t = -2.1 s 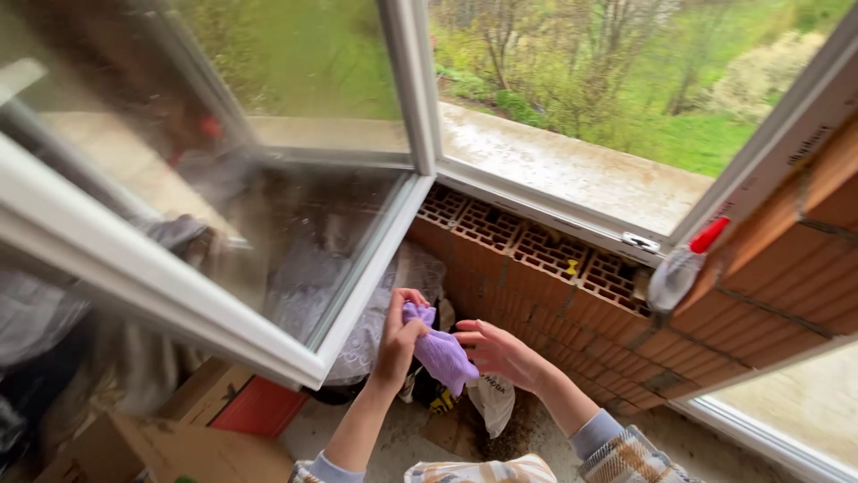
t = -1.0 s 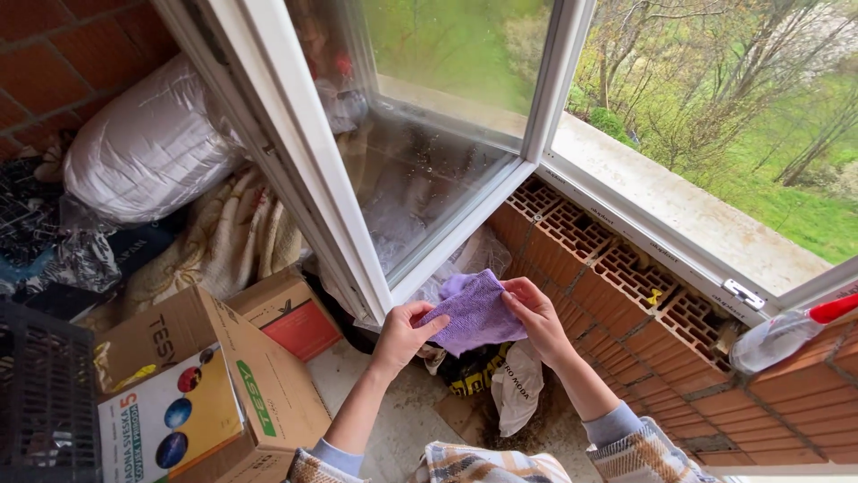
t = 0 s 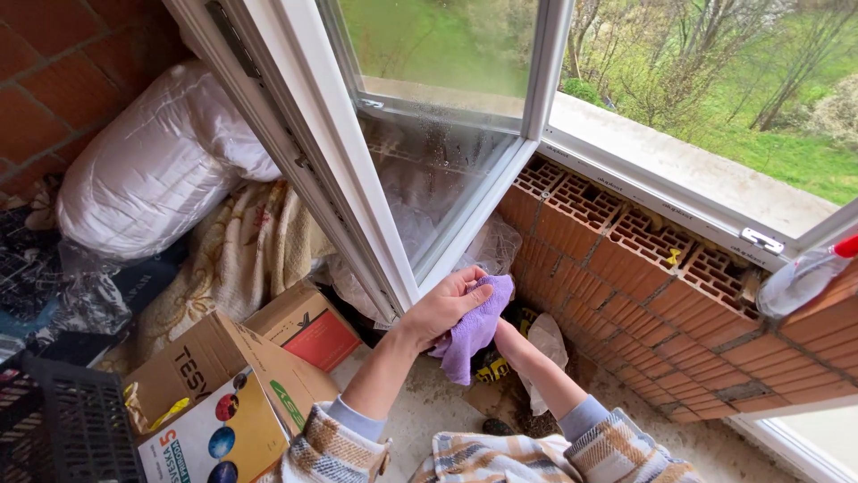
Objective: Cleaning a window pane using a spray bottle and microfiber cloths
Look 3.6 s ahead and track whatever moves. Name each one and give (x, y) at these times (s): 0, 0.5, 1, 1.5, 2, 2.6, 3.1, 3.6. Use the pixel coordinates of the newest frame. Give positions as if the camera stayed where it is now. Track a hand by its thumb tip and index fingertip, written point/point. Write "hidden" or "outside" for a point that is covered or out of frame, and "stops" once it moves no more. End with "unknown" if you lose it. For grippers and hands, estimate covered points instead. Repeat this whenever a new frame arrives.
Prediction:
purple microfiber cloth: (475, 326) (510, 312) (518, 303) (505, 241) (500, 217) (427, 162) (457, 154) (509, 110)
white-framed window sash: (402, 134) (402, 134) (402, 134) (402, 134) (402, 134) (393, 120) (388, 105) (377, 98)
left hand: (492, 286)/(493, 290) (504, 274)/(500, 271) (517, 258)/(510, 260) (497, 256)/(500, 251) (475, 254)/(474, 251) (308, 182)/(303, 179) (307, 206)/(330, 194) (314, 191)/(346, 196)
right hand: (498, 313)/(483, 315) (529, 279)/(503, 292) (534, 249)/(501, 272) (514, 266)/(493, 279) (520, 192)/(498, 187) (401, 195)/(415, 157) (438, 184)/(451, 149) (502, 122)/(512, 94)

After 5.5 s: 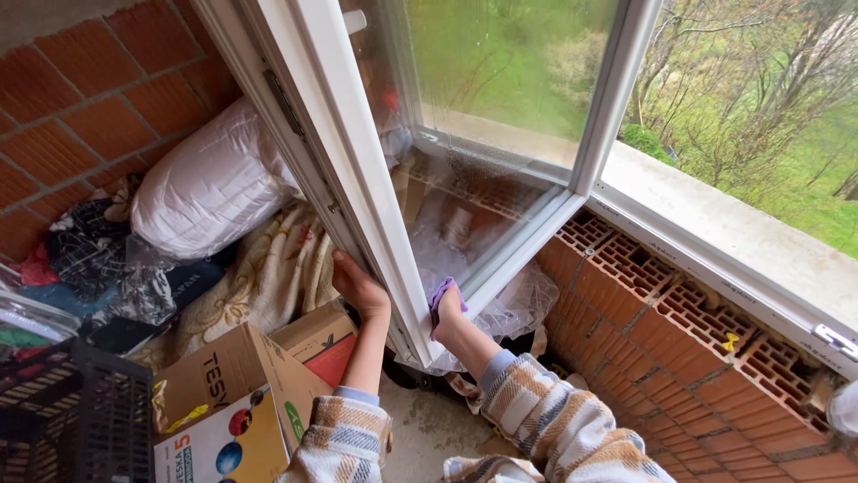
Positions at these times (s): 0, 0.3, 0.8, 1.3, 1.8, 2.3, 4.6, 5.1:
purple microfiber cloth: (442, 298) (444, 266) (443, 225) (484, 277) (448, 276) (434, 161) (581, 112) (499, 115)
white-framed window sash: (442, 154) (439, 147) (435, 151) (439, 149) (437, 142) (450, 140) (425, 89) (419, 95)
left hand: (334, 246)/(365, 252) (331, 252)/(361, 259) (325, 247)/(355, 265) (327, 256)/(357, 257) (333, 265)/(350, 257) (345, 264)/(349, 250) (334, 255)/(351, 246) (330, 253)/(345, 241)
right hand: (453, 284)/(438, 294) (444, 248)/(434, 260) (417, 237)/(450, 212) (476, 281)/(484, 267) (432, 275)/(448, 264) (417, 189)/(430, 151) (593, 89)/(580, 93) (486, 126)/(509, 92)

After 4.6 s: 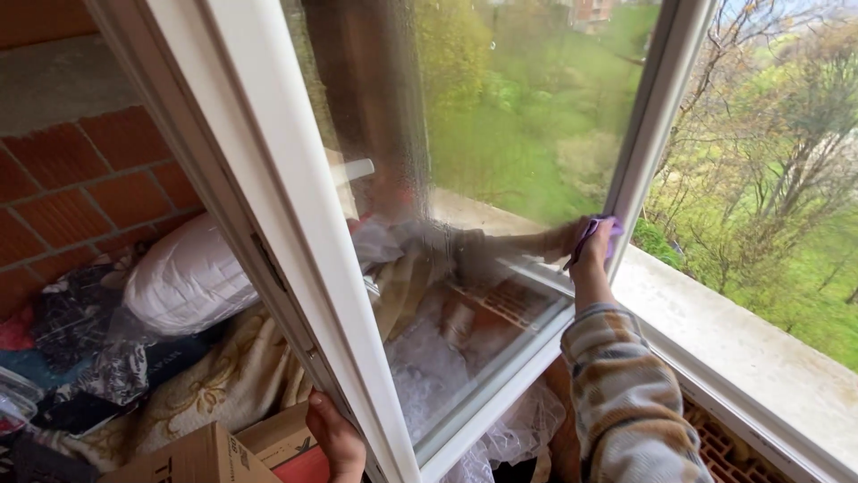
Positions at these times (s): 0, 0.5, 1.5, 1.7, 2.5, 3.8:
purple microfiber cloth: (597, 237) (511, 261) (542, 269) (593, 225) (568, 317) (554, 326)
white-framed window sash: (436, 208) (428, 219) (425, 229) (420, 228) (410, 233) (421, 232)
left hand: (314, 392)/(337, 373) (308, 397)/(329, 373) (308, 394)/(333, 377) (308, 389)/(340, 392) (305, 399)/(341, 401) (318, 388)/(348, 391)
right hand: (610, 217)/(595, 217) (498, 272)/(524, 239) (517, 283)/(535, 248) (581, 238)/(599, 214) (578, 301)/(568, 300) (563, 316)/(555, 318)

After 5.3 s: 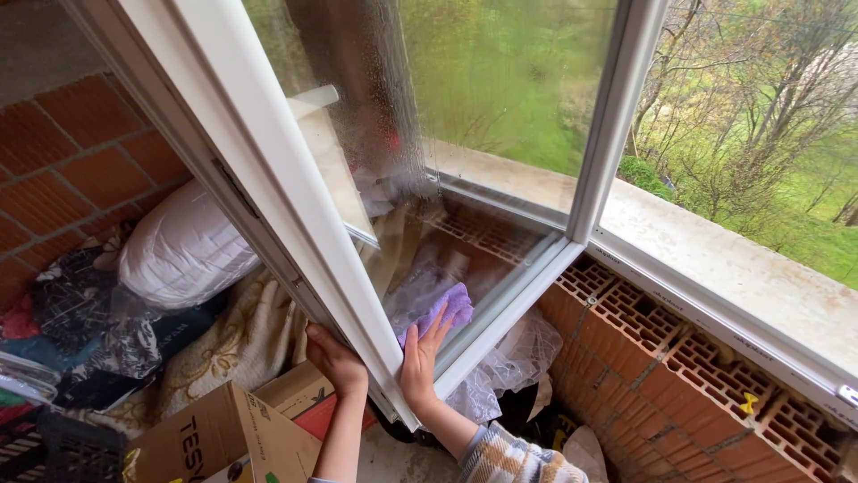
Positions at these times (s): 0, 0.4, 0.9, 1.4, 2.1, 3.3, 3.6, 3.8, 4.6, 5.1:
purple microfiber cloth: (442, 313) (470, 287) (570, 191) (576, 186) (434, 267) (580, 128) (601, 112) (589, 111) (395, 222) (405, 218)
white-framed window sash: (409, 177) (411, 175) (404, 164) (420, 163) (424, 169) (413, 149) (421, 141) (427, 146) (422, 157) (428, 150)
left hand: (312, 327)/(340, 324) (315, 326)/(338, 311) (314, 323)/(341, 324) (319, 324)/(348, 324) (313, 320)/(340, 317) (246, 228)/(291, 233) (253, 233)/(293, 234) (251, 233)/(292, 236) (240, 225)/(284, 247) (249, 230)/(288, 259)
right hand: (417, 327)/(446, 304) (449, 297)/(476, 278) (571, 181)/(578, 197) (582, 172)/(587, 191) (407, 285)/(440, 254) (572, 127)/(581, 112) (598, 99)/(603, 99) (575, 108)/(582, 105) (375, 276)/(363, 240) (393, 262)/(379, 229)

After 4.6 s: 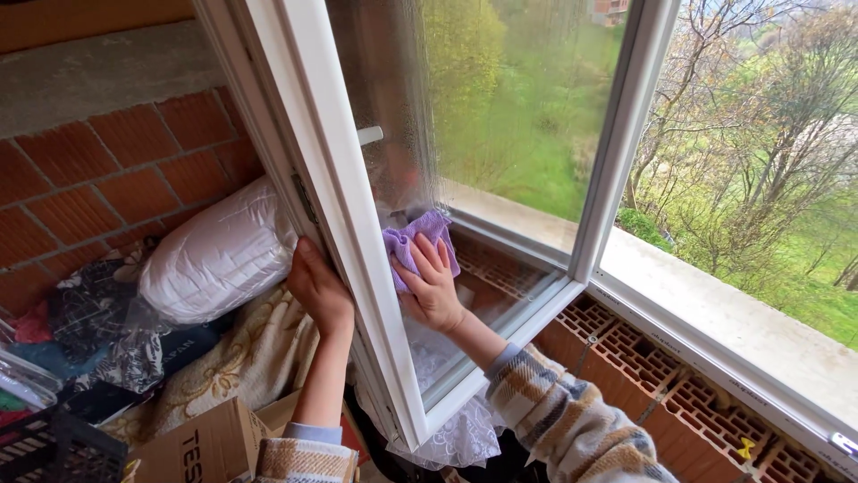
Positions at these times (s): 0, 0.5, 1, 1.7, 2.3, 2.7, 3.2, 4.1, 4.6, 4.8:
purple microfiber cloth: (420, 246) (429, 242) (574, 132) (601, 99) (415, 205) (427, 237) (417, 188) (626, 89) (621, 151) (647, 54)
white-framed window sash: (449, 190) (454, 184) (465, 172) (473, 172) (467, 188) (473, 186) (475, 180) (485, 141) (490, 139) (496, 144)
left hand: (298, 235)/(330, 257) (301, 240)/(329, 269) (303, 240)/(330, 268) (304, 246)/(333, 270) (305, 244)/(337, 272) (241, 111)/(244, 99) (245, 74)/(281, 125) (270, 88)/(306, 130) (280, 92)/(321, 129) (284, 100)/(321, 133)
right hand: (398, 292)/(391, 260) (415, 281)/(404, 250) (553, 151)/(570, 120) (578, 102)/(597, 91) (393, 251)/(385, 211) (405, 283)/(398, 248) (391, 233)/(380, 194) (606, 107)/(617, 83) (602, 149)/(620, 134) (629, 45)/(647, 33)

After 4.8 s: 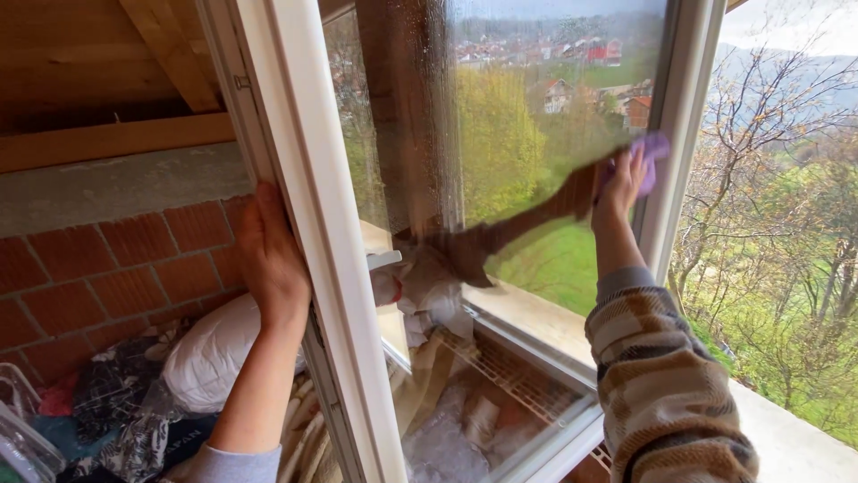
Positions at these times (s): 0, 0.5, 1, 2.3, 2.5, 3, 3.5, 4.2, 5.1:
purple microfiber cloth: (639, 162) (459, 140) (404, 336) (457, 40) (557, 34) (661, 157) (662, 49) (400, 6) (373, 134)
white-framed window sash: (476, 235) (458, 233) (456, 250) (453, 227) (467, 219) (479, 219) (470, 214) (462, 219) (485, 213)
left hand: (258, 185)/(293, 215) (250, 194)/(283, 209) (239, 191)/(272, 200) (250, 197)/(276, 228) (250, 199)/(278, 231) (254, 198)/(287, 233) (247, 210)/(279, 236) (229, 212)/(257, 246) (163, 10)/(214, 75)
right hand: (620, 154)/(638, 145) (421, 184)/(430, 135) (374, 389)/(369, 352) (454, 90)/(445, 35) (543, 74)/(540, 24) (641, 163)/(658, 140) (642, 42)/(660, 21) (377, 47)/outside (331, 179)/(308, 105)

